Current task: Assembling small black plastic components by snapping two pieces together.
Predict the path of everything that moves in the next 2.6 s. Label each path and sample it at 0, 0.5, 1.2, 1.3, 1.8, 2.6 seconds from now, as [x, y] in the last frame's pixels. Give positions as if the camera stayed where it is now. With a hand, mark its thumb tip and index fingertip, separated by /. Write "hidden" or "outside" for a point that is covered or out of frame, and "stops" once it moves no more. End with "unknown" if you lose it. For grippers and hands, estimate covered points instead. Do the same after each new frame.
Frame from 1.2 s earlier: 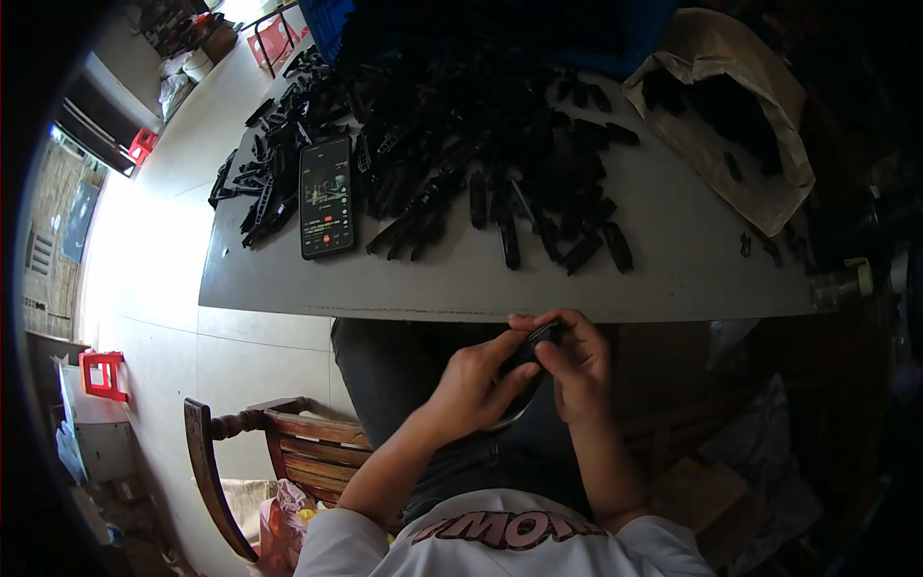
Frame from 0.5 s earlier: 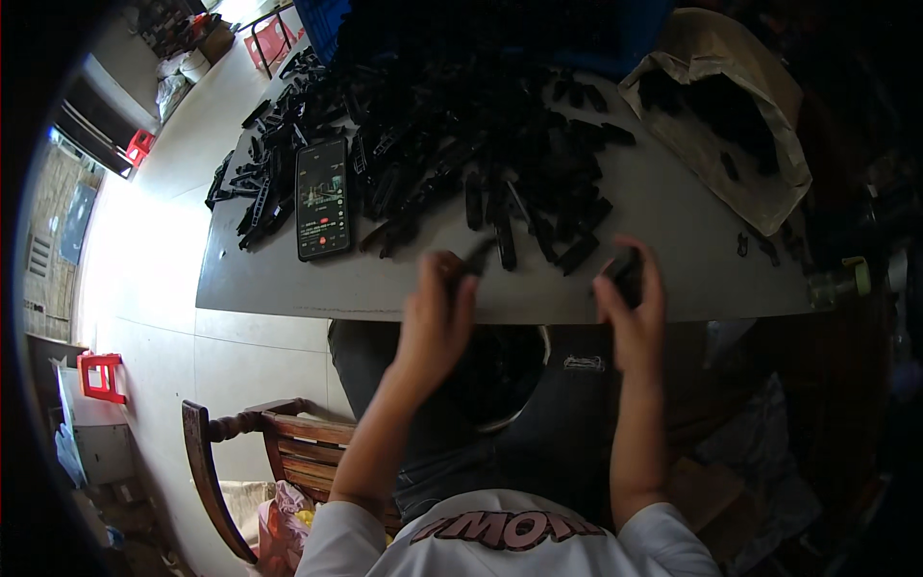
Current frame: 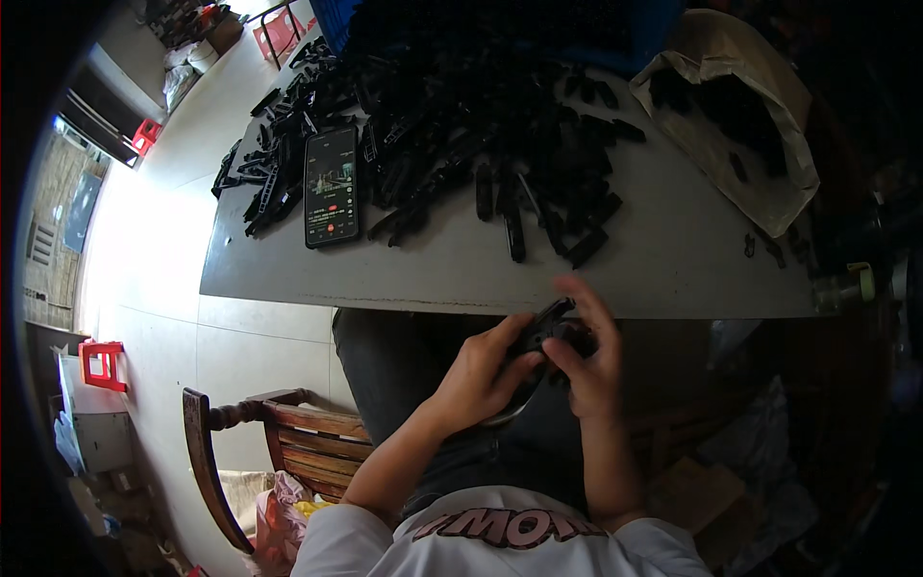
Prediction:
short black plastic piece: [587, 248] [587, 248] [551, 330] [556, 334] hidden hidden
long black plastic piece: [388, 225] [443, 260] [531, 317] [533, 318] hidden hidden
short black plastic piece: [604, 209] [604, 209] [604, 209] [604, 209] [604, 209] [572, 299]
long black plastic piece: [408, 225] [408, 225] [408, 225] [408, 225] [436, 249] [486, 293]
left hand: [541, 359]/[535, 319] [430, 239]/[408, 218] [535, 351]/[522, 310] [533, 361]/[527, 312] [417, 237]/[396, 214] [471, 306]/[476, 288]
right hand: [552, 332]/[566, 302] [593, 269]/[592, 248] [549, 346]/[555, 314] [543, 342]/[561, 298] [593, 246]/[596, 222] [549, 300]/[559, 281]

